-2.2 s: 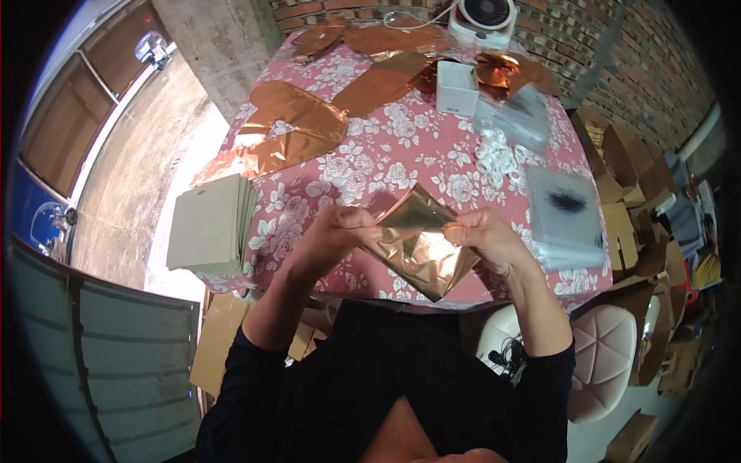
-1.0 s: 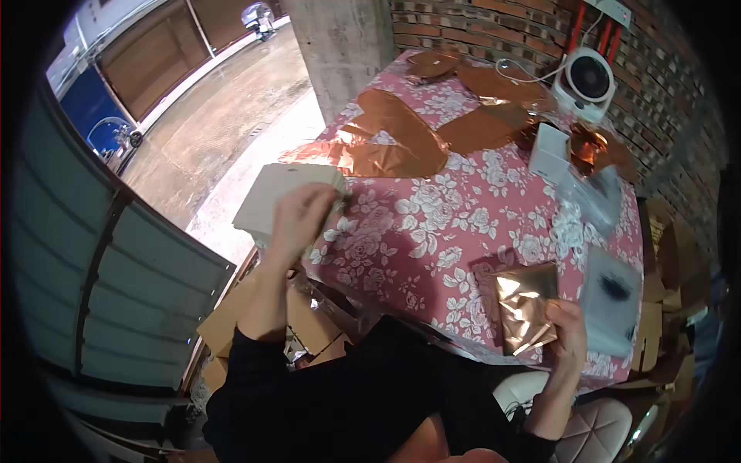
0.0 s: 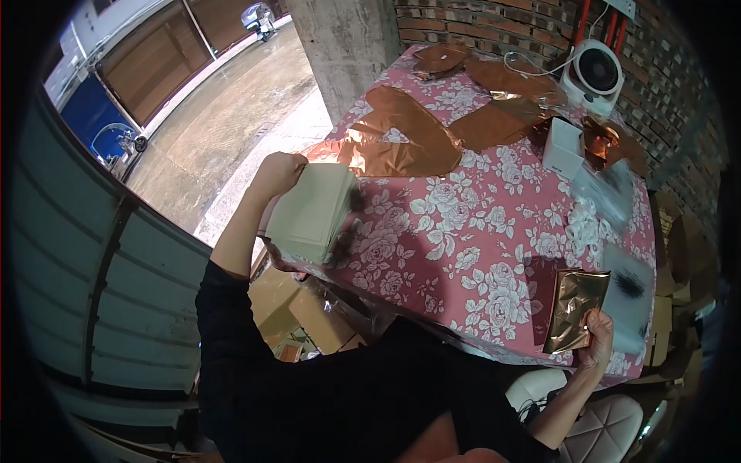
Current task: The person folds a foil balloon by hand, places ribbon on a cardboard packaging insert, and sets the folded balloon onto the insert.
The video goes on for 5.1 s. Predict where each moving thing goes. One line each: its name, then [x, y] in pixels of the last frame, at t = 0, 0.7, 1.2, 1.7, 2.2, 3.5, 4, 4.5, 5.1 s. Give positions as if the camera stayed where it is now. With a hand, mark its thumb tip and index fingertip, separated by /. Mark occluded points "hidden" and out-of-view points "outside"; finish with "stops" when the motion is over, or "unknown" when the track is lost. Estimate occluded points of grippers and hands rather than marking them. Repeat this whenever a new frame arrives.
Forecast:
folded copper foil balloon: [575, 310] [575, 310] [575, 309] [575, 309] [574, 309] [584, 309] [583, 305] [591, 305] [593, 307]
beige cardboard packaging insert: [308, 204] [304, 207] [302, 220] [302, 215] [303, 212] [478, 162] [309, 199] [449, 192] [503, 255]
left hand: [302, 167]/[302, 168] [313, 247]/[311, 201] [309, 285]/[312, 225] [312, 271]/[312, 227] [308, 266]/[309, 225] [444, 187]/[443, 184] [323, 231]/[321, 222] [446, 240]/[456, 219] [515, 277]/[534, 239]

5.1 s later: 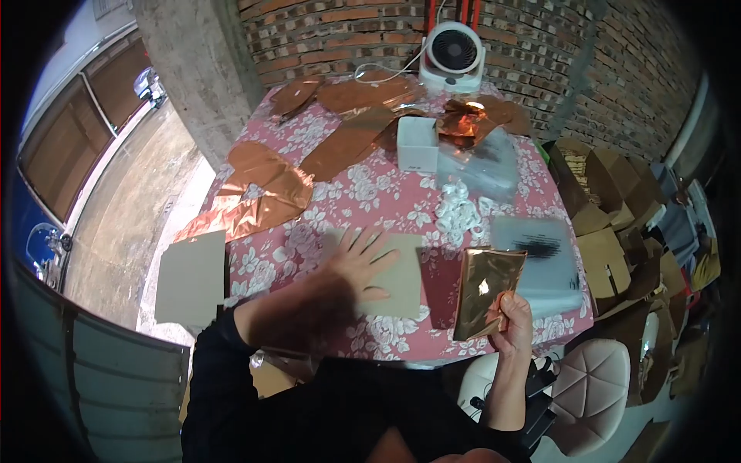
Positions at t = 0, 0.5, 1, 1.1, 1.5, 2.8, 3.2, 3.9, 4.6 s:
folded copper foil balloon: [487, 292] [471, 307] [471, 306] [471, 306] [467, 308] [523, 293] [484, 296] [391, 272] [440, 277]
small white ribbon bundle: hidden hidden hidden hidden hidden [365, 249] [355, 278] [340, 278] [326, 279]
left hand: [386, 292]/[391, 250] [375, 261]/[382, 234] [375, 240]/[380, 235] [380, 243]/[383, 239] [389, 239]/[386, 235] [358, 246]/[354, 254] [354, 276]/[349, 277] [324, 314]/[312, 283] [317, 277]/[322, 274]
right hand: [508, 295]/[500, 301] [497, 305]/[488, 309] [498, 302]/[487, 308] [498, 302]/[487, 308] [496, 309]/[483, 300] [535, 298]/[527, 283] [503, 301]/[490, 288] [415, 260]/[412, 263] [465, 267]/[464, 273]

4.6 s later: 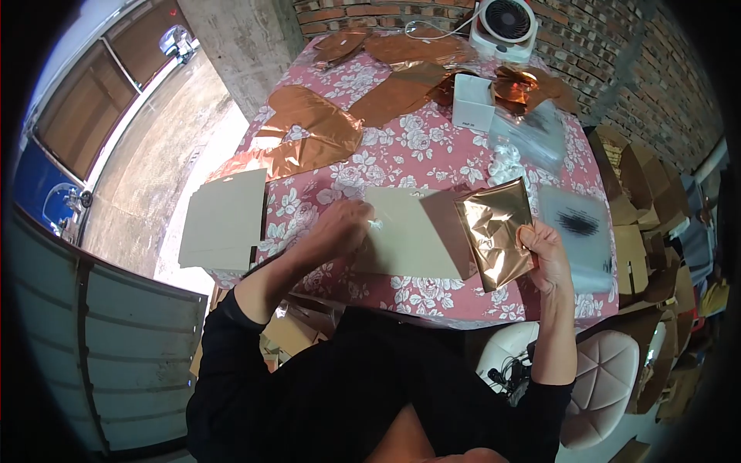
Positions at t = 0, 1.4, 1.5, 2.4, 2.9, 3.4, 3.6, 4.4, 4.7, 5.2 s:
folded copper foil balloon: [497, 233] [460, 222] [453, 229] [485, 222] [487, 224] [476, 228] [470, 225] [428, 239] [431, 251] [432, 248]
small white ribbon bundle: [375, 225] [413, 247] [413, 247] hidden hidden [425, 241] [424, 240] hidden hidden hidden
left hand: [365, 222]/[370, 219] [383, 241]/[388, 236] [363, 236]/[368, 230] [420, 236]/[423, 230] [416, 264]/[428, 242] [409, 239]/[423, 233] [396, 230]/[414, 219] [368, 232]/[370, 193] [427, 270]/[437, 207] [427, 270]/[436, 208]
right hand: [523, 225]/[520, 232] [484, 214]/[476, 213] [477, 217]/[470, 217] [510, 213]/[509, 220] [512, 220]/[506, 221] [503, 221]/[496, 221] [495, 217]/[490, 219] [442, 228]/[439, 229] [439, 235]/[434, 233] [483, 217]/[482, 208]

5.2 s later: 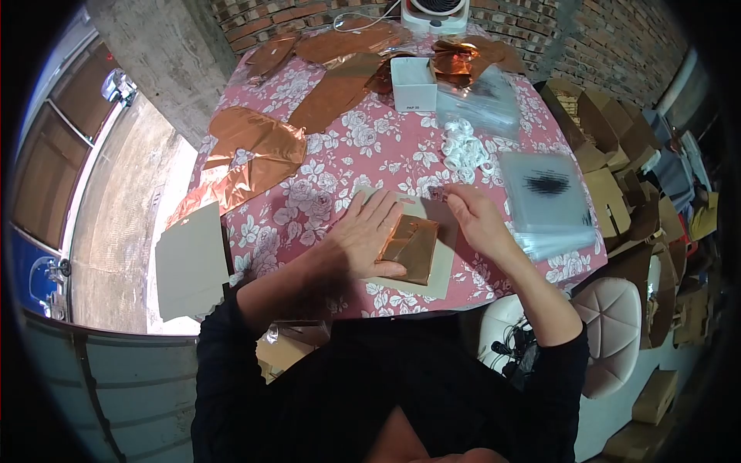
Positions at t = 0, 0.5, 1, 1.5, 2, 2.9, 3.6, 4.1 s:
folded copper foil balloon: [399, 245] [399, 239] [401, 248] [411, 268] [424, 294] [426, 293] [430, 281] [395, 242]
beige cardboard packaging insert: [398, 243] [399, 231] [409, 241] [428, 280] [424, 305] [410, 308] [429, 318] [389, 256]
left hand: [400, 269]/[395, 203] [400, 269]/[400, 206] [403, 267]/[402, 206] [415, 291]/[412, 229] [435, 318]/[422, 252] [370, 245]/[372, 253] [382, 312]/[394, 304] [362, 261]/[368, 258]
right hand: [445, 203]/[442, 193] [393, 284]/[416, 225] [426, 275]/[438, 226] [436, 330]/[420, 336] [450, 319]/[429, 310] [438, 316]/[424, 316] [442, 307]/[424, 313] [413, 279]/[412, 230]

